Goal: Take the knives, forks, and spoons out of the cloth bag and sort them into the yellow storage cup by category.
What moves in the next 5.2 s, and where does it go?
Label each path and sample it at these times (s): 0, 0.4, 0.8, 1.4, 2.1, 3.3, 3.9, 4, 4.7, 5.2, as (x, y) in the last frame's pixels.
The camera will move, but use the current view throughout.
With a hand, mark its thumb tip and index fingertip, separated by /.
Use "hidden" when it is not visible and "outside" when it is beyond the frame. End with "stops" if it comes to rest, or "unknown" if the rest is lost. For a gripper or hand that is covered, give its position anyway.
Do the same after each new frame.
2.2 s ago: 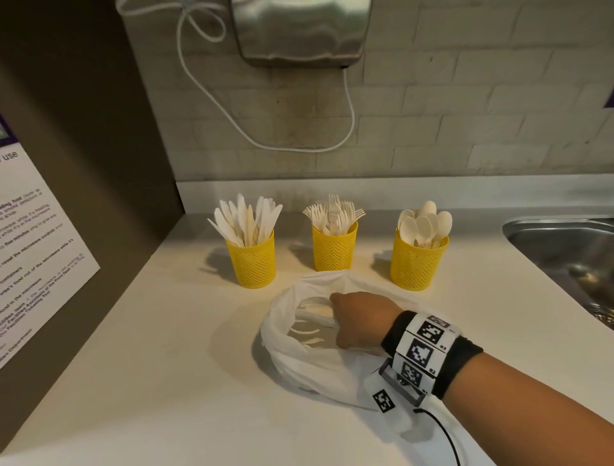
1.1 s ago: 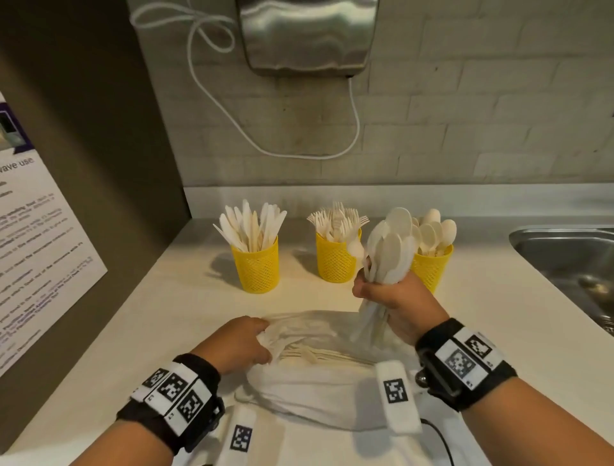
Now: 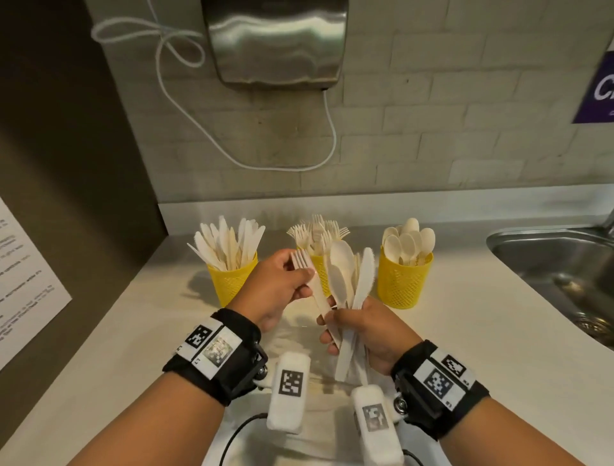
bunch of plastic cutlery: (350, 307) (382, 307) (386, 308) (351, 318) (446, 325) (393, 322) hidden hidden hidden hidden
white plastic fork: (315, 286) (301, 203) (327, 231) hidden hidden hidden hidden hidden hidden hidden
white plastic spoon: hidden hidden hidden (334, 294) (390, 214) hidden hidden hidden hidden hidden
left hand: (311, 270)/(313, 260) (290, 180)/(291, 155) (324, 232)/(329, 225) (333, 268)/(332, 258) (381, 180)/(389, 178) (303, 166)/(314, 155) unknown
right hand: (325, 319)/(321, 309) (358, 303)/(362, 293) (362, 306)/(361, 295) (334, 320)/(321, 311) (439, 314)/(417, 292) (369, 310)/(363, 300) unknown

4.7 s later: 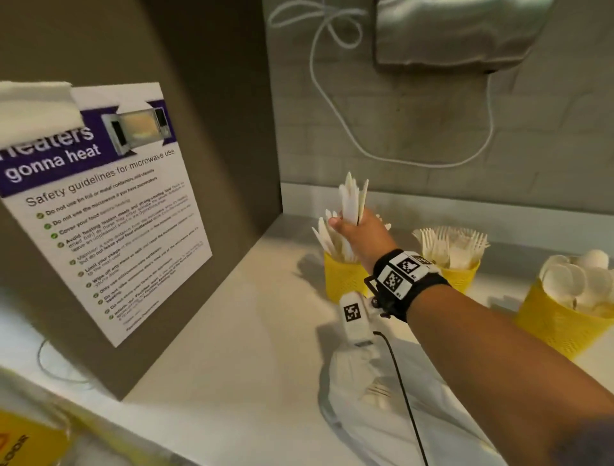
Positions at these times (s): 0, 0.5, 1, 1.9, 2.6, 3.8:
white cloth bag: (403, 404) (403, 404) (403, 404) (402, 434) (409, 434) (417, 405)
bunch of plastic cutlery: hidden hidden (379, 387) (447, 360) (390, 403) (477, 358)

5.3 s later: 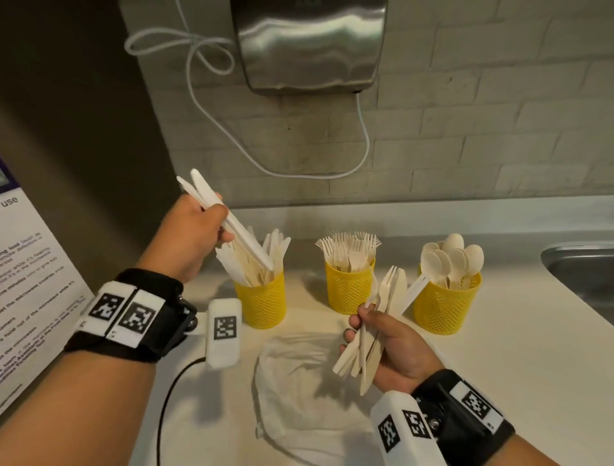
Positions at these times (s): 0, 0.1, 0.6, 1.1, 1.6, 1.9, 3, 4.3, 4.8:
bunch of plastic cutlery: (377, 327) (378, 327) (378, 339) (375, 355) (409, 353) (425, 352) (423, 355) (402, 357) (431, 344)
pair of white plastic knives: (226, 219) (236, 230) hidden hidden hidden hidden hidden hidden hidden
pair of white plastic forks: hidden hidden hidden (356, 337) (333, 224) (344, 223) (348, 230) hidden hidden
white plastic fork: hidden hidden hidden hidden hidden hidden hidden (383, 335) (336, 220)
left hand: (224, 205)/(231, 211) (234, 217)/(237, 222) (306, 257)/(301, 217) (365, 304)/(369, 300) (324, 194)/(332, 180) (337, 196)/(340, 174) (342, 201)/(348, 180) (380, 310)/(392, 289) (322, 205)/(328, 177)
right hand: (355, 308)/(358, 312) (357, 311)/(361, 312) (353, 334)/(350, 325) (346, 353)/(337, 350) (382, 338)/(374, 333) (399, 337)/(390, 333) (397, 338)/(388, 334) (376, 351)/(361, 335) (406, 325)/(399, 309)

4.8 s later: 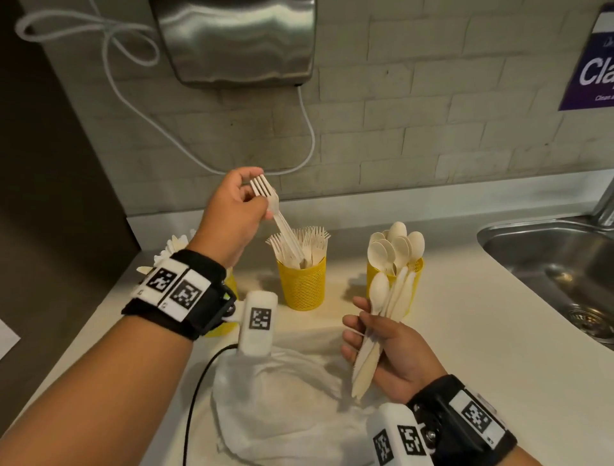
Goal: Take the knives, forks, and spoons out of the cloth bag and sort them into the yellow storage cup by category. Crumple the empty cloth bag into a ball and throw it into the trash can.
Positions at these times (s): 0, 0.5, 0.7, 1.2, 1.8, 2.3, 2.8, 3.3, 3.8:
white cloth bag: (293, 402) (293, 402) (293, 402) (293, 402) (293, 402) (293, 402) (293, 402) (307, 441) (282, 408)
bunch of plastic cutlery: (379, 331) (388, 341) (375, 349) (434, 351) hidden hidden hidden hidden hidden
white plastic spoon: (374, 309) (377, 314) (362, 320) (385, 223) hidden hidden hidden hidden hidden
left hand: (265, 203)/(266, 174) (298, 246)/(309, 220) (350, 303)/(376, 297) (370, 194)/(373, 189) unknown
right hand: (356, 316)/(348, 300) (364, 324)/(365, 320) (349, 341)/(334, 329) (428, 321)/(405, 304) unknown

